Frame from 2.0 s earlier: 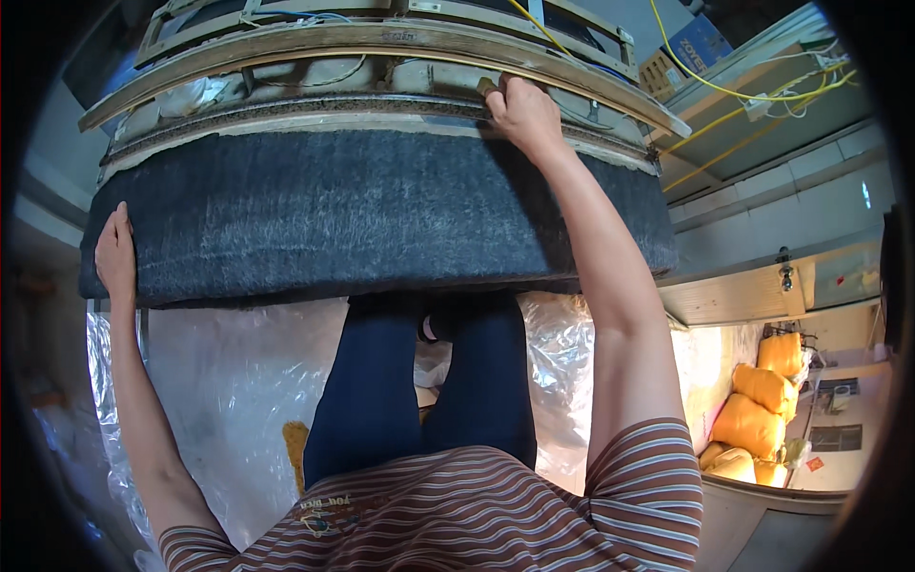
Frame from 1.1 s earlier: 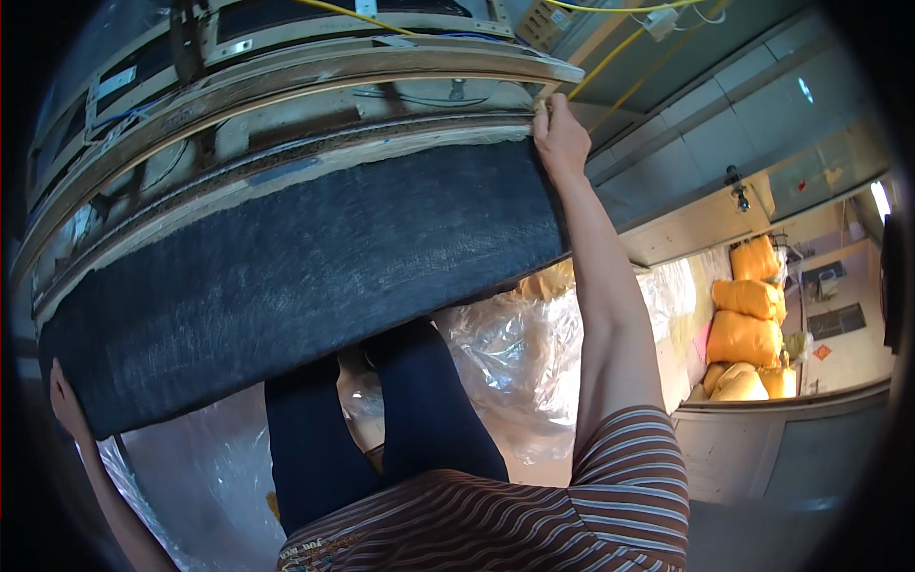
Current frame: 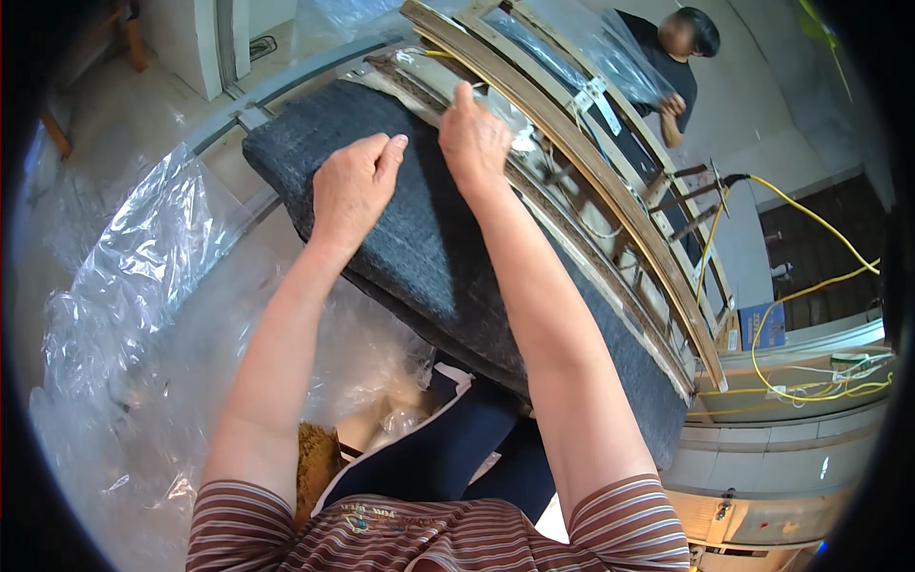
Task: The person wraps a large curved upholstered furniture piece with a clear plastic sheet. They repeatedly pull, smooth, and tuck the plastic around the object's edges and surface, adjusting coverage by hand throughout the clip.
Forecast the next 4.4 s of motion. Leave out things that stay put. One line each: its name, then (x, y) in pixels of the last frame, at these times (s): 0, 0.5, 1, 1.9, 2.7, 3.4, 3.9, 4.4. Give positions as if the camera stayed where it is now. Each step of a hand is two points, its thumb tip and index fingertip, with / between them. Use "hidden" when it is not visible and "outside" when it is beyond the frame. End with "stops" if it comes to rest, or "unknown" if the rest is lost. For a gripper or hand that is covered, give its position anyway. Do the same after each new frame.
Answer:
small yellow sponge: hidden hidden hidden (662, 327) (657, 306) stops
left hand: (404, 141)/(382, 164) (384, 132)/(365, 156) (374, 126)/(347, 139) (396, 138)/(359, 154) (480, 90)/(468, 80) (476, 83)/(459, 71) (466, 42)/(450, 38) (511, 27)/(500, 10)
right hand: (455, 108)/(464, 104) (484, 140)/(491, 133) (677, 364)/(684, 362) (661, 332)/(665, 330) (665, 406)/(665, 401) (658, 416)/(656, 416) (663, 413)/(660, 413) (657, 442)/(659, 443)

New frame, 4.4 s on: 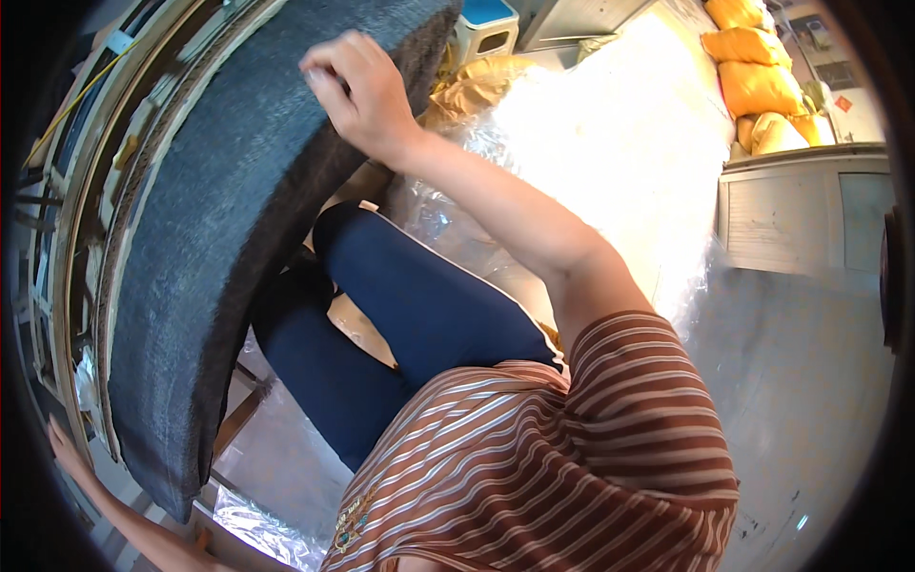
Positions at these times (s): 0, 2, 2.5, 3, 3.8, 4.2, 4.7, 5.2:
clear plastic sheet: (479, 179) (523, 156) (314, 160) (333, 250) (281, 292) (281, 293) (288, 249) (275, 213)
clear plastic sheet: (272, 515) (272, 515) (272, 515) (272, 515) (272, 515) (272, 515) (272, 515) outside
left hand: (53, 420)/(50, 418) (403, 239)/(418, 251) (136, 437)/(138, 412) (127, 526)/(115, 527) (161, 473)/(150, 489) (151, 476)/(141, 486) (189, 539)/(194, 534) (270, 514)/(279, 521)
right hand: (315, 79)/(318, 74) (688, 72)/(679, 67) unknown

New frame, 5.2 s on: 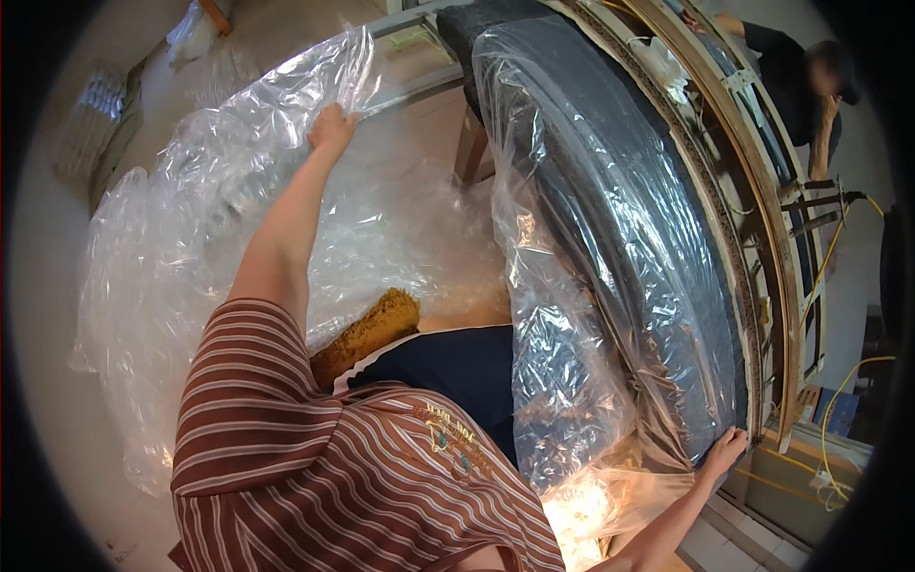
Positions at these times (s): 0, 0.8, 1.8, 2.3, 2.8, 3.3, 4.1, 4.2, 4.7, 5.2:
clear plastic sheet: (600, 286) (630, 254) (630, 254) (630, 254) (630, 254) (630, 254) (606, 260) (607, 269) (604, 269) (594, 265)
clear plastic sheet: (214, 214) (244, 218) (510, 299) (573, 502) (576, 420) (606, 353) (529, 288) (528, 287) (520, 291) (519, 290)
left hand: (356, 114)/(338, 115) (514, 363)/(518, 340) outside (681, 491)/(680, 482) (622, 316)/(650, 323) (507, 8)/(507, 12) (618, 94)/(595, 66) (616, 88)/(596, 67) (610, 90)/(596, 60) (593, 63)/(585, 59)
right hand: (735, 427)/(735, 432) (532, 258)/(531, 225) (682, 560)/(699, 539) outside (670, 532)/(668, 528) (699, 497)/(704, 493) (707, 481)/(703, 483) (704, 481)/(701, 484) (701, 478)/(704, 484) (701, 488)/(702, 493)

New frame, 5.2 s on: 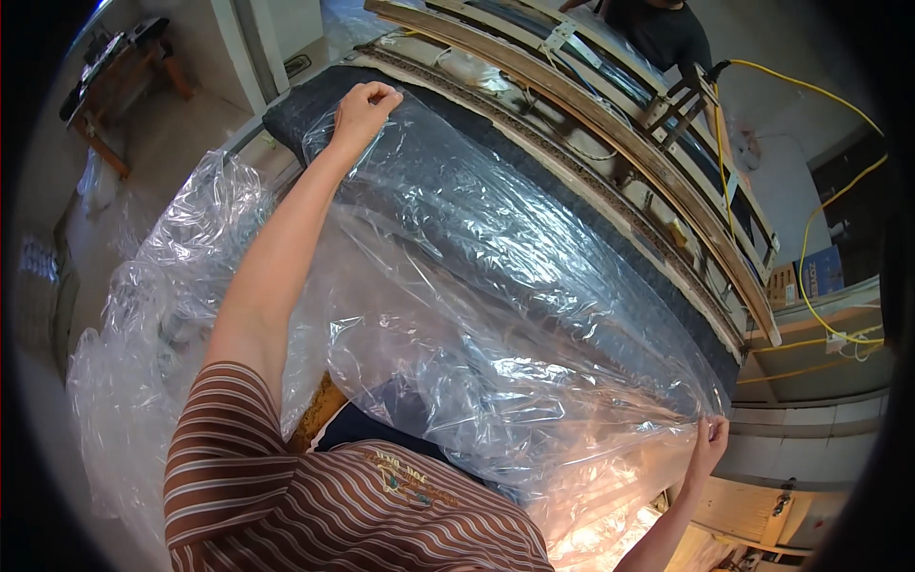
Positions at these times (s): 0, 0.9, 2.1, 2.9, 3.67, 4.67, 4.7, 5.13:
clear plastic sheet: (500, 272) (496, 302) (505, 326) (507, 305) (510, 305) (517, 359) (519, 360) (439, 365)
clear plastic sheet: (415, 329) (443, 311) (516, 362) (529, 324) (539, 320) (603, 430) (603, 432) (532, 433)
left hand: (399, 99)/(394, 98) (371, 83)/(367, 76) (231, 101)/(236, 102) (348, 43)/(341, 43) (309, 34)/(314, 40) (696, 396)/(702, 384) (695, 406)/(694, 396) (316, 136)/(312, 135)
right hand: (703, 421)/(708, 425) (677, 500)/(681, 485) (718, 382)/(719, 383) (739, 339)/(738, 341) (750, 342)/(744, 347) (720, 431)/(713, 438) (718, 435)/(711, 441) (613, 476)/(602, 476)

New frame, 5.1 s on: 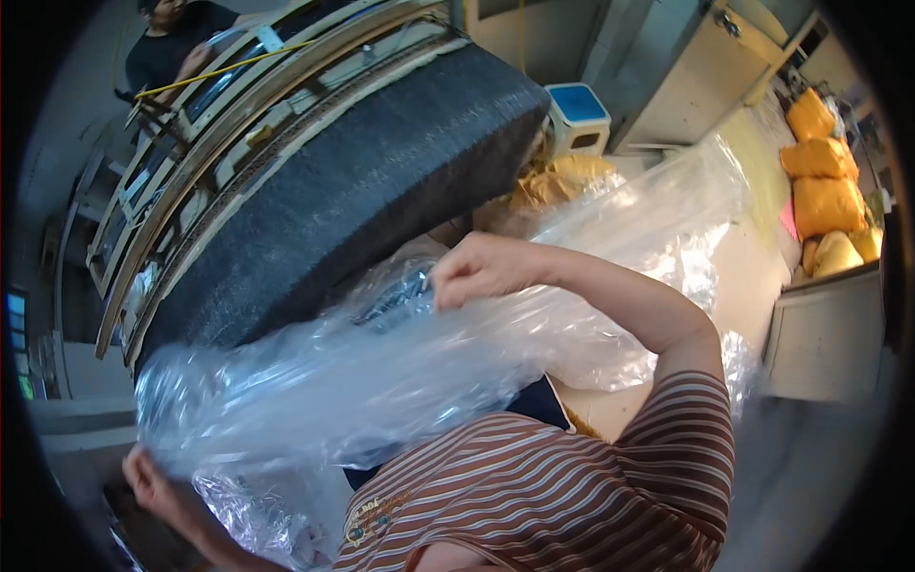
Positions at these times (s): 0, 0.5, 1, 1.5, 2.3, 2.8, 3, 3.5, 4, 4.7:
clear plastic sheet: (400, 357) (495, 337) (456, 232) (323, 281) (291, 314) (278, 350) (289, 342) (353, 291) (371, 272) (358, 289)
clear plastic sheet: (343, 386) (421, 371) (412, 291) (319, 347) (294, 440) (269, 408) (284, 389) (320, 346) (340, 327) (325, 342)
right hand: (449, 304)/(460, 308) (692, 308)/(696, 305) (594, 11)/outside (483, 59)/(486, 54) (250, 428)/(251, 414) (263, 305)/(253, 304) (480, 213)/(456, 201) (727, 51)/(719, 40) (478, 120)/(487, 101) (451, 91)/(461, 88)

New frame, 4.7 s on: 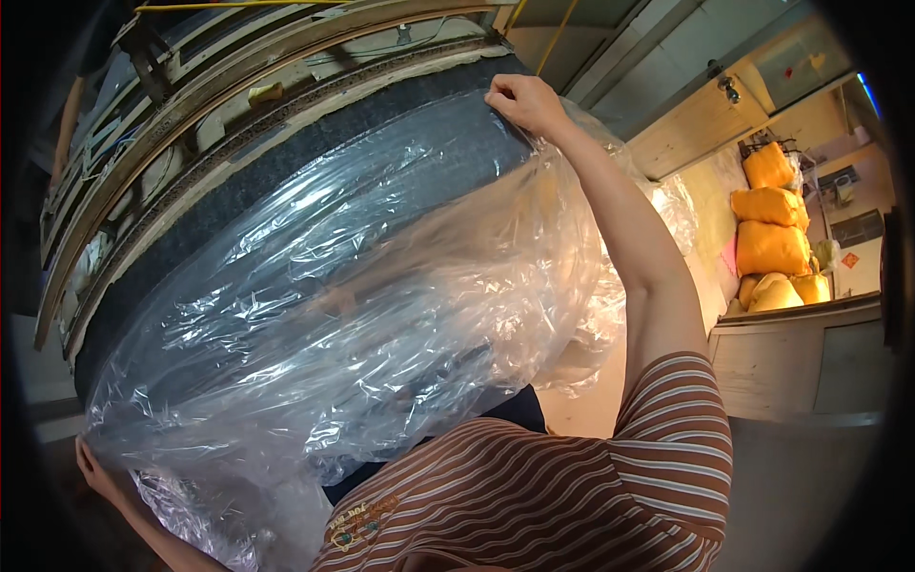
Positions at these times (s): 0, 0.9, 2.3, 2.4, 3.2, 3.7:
clear plastic sheet: (357, 293) (317, 278) (318, 247) (317, 251) (456, 295) (474, 271)
clear plastic sheet: (315, 350) (294, 350) (287, 305) (285, 309) (392, 336) (412, 319)
left hand: (84, 445)/(79, 437) (69, 427)/(68, 424) (61, 360)/(64, 361) (43, 374)/(47, 373) (268, 210)/(271, 210) (88, 386)/(97, 390)
right hand: (494, 99)/(502, 99) (489, 27)/(490, 32) (485, 50)/(499, 56) (489, 65)/(501, 75) (606, 269)/(612, 269) (689, 70)/(694, 67)

